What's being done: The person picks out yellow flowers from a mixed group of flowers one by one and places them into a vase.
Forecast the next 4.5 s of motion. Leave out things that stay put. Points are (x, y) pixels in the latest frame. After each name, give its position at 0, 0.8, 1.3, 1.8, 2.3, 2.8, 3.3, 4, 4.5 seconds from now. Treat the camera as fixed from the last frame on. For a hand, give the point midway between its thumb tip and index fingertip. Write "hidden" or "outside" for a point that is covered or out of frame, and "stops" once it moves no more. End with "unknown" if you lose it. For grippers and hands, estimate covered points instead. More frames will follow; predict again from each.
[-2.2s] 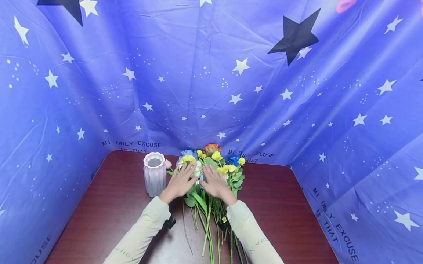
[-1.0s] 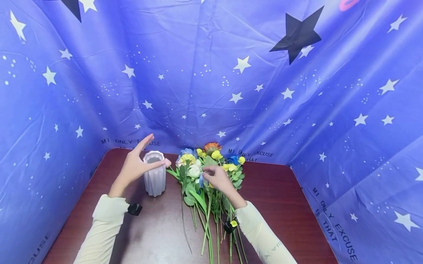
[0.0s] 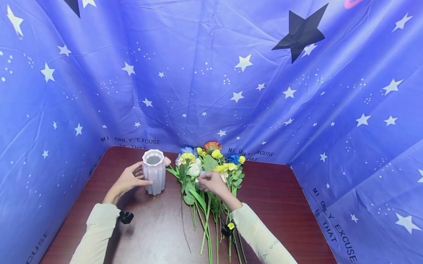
pale pink ribbed vase: (154, 174) (154, 174) (161, 173) (166, 173) stops
left hand: (154, 173) (151, 178) (158, 178) (164, 178) stops
right hand: (203, 181) (199, 189) (198, 193) (194, 197) (192, 199) (188, 201) stops

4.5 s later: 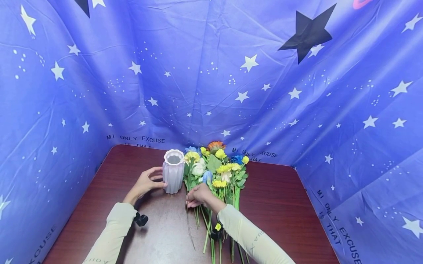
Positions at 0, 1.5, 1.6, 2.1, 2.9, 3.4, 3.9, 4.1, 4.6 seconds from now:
yellow carnation with leafy stem: (187, 177) (188, 177) (189, 177) (189, 176) (198, 161) (205, 146) (206, 131) (206, 126) (204, 123)
right hand: (192, 200) (192, 199) (192, 199) (193, 198) (199, 185) (204, 169) (205, 154) (204, 150) (205, 148)

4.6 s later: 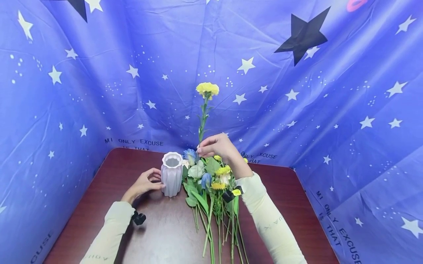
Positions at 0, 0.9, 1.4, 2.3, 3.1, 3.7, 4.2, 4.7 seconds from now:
yellow carnation with leafy stem: (202, 125) (190, 107) (189, 101) (194, 96) (191, 116) (180, 125) (175, 130) (168, 135)
right hand: (203, 150) (192, 135) (187, 129) (190, 123) (188, 142) (181, 149) (177, 155) (174, 160)

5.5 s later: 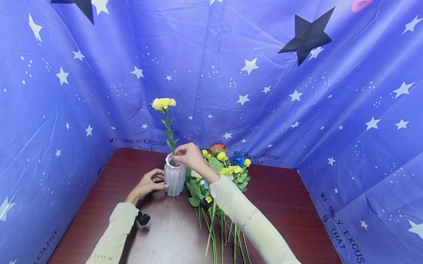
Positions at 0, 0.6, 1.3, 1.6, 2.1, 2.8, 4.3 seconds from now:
yellow carnation with leafy stem: (170, 136) (168, 139) (163, 142) (162, 144) (161, 148) (166, 142) (168, 144)
right hand: (177, 158) (178, 161) (176, 163) (177, 164) (178, 165) (178, 165) (202, 155)

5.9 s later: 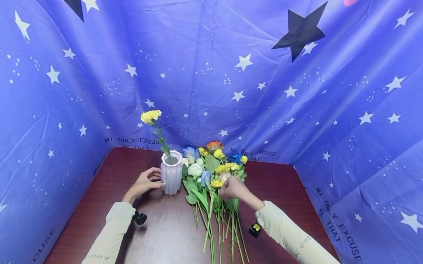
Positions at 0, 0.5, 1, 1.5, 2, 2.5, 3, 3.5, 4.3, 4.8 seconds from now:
yellow poppy with thin stem: (223, 169) (223, 169) (223, 169) (223, 169) (223, 169) (218, 185) (218, 184) (223, 184) stops
right hand: (232, 197) (228, 213) (229, 220) (226, 223) (226, 223) (227, 222) (228, 220) (230, 215) (227, 211) (225, 207)

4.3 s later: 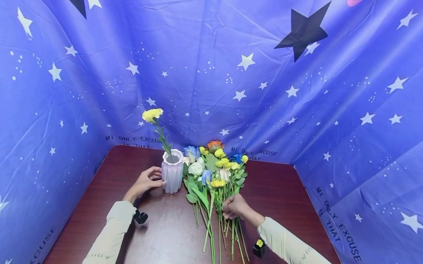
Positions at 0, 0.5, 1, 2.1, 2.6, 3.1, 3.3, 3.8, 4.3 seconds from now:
yellow poppy with thin stem: (224, 183) (223, 184) (225, 176) (229, 162) (229, 154) (233, 132) (230, 125) (223, 117) (207, 115)
right hand: (227, 210) (226, 206) (230, 199) (233, 184) (235, 177) (234, 152) (230, 143) (219, 135) (203, 134)

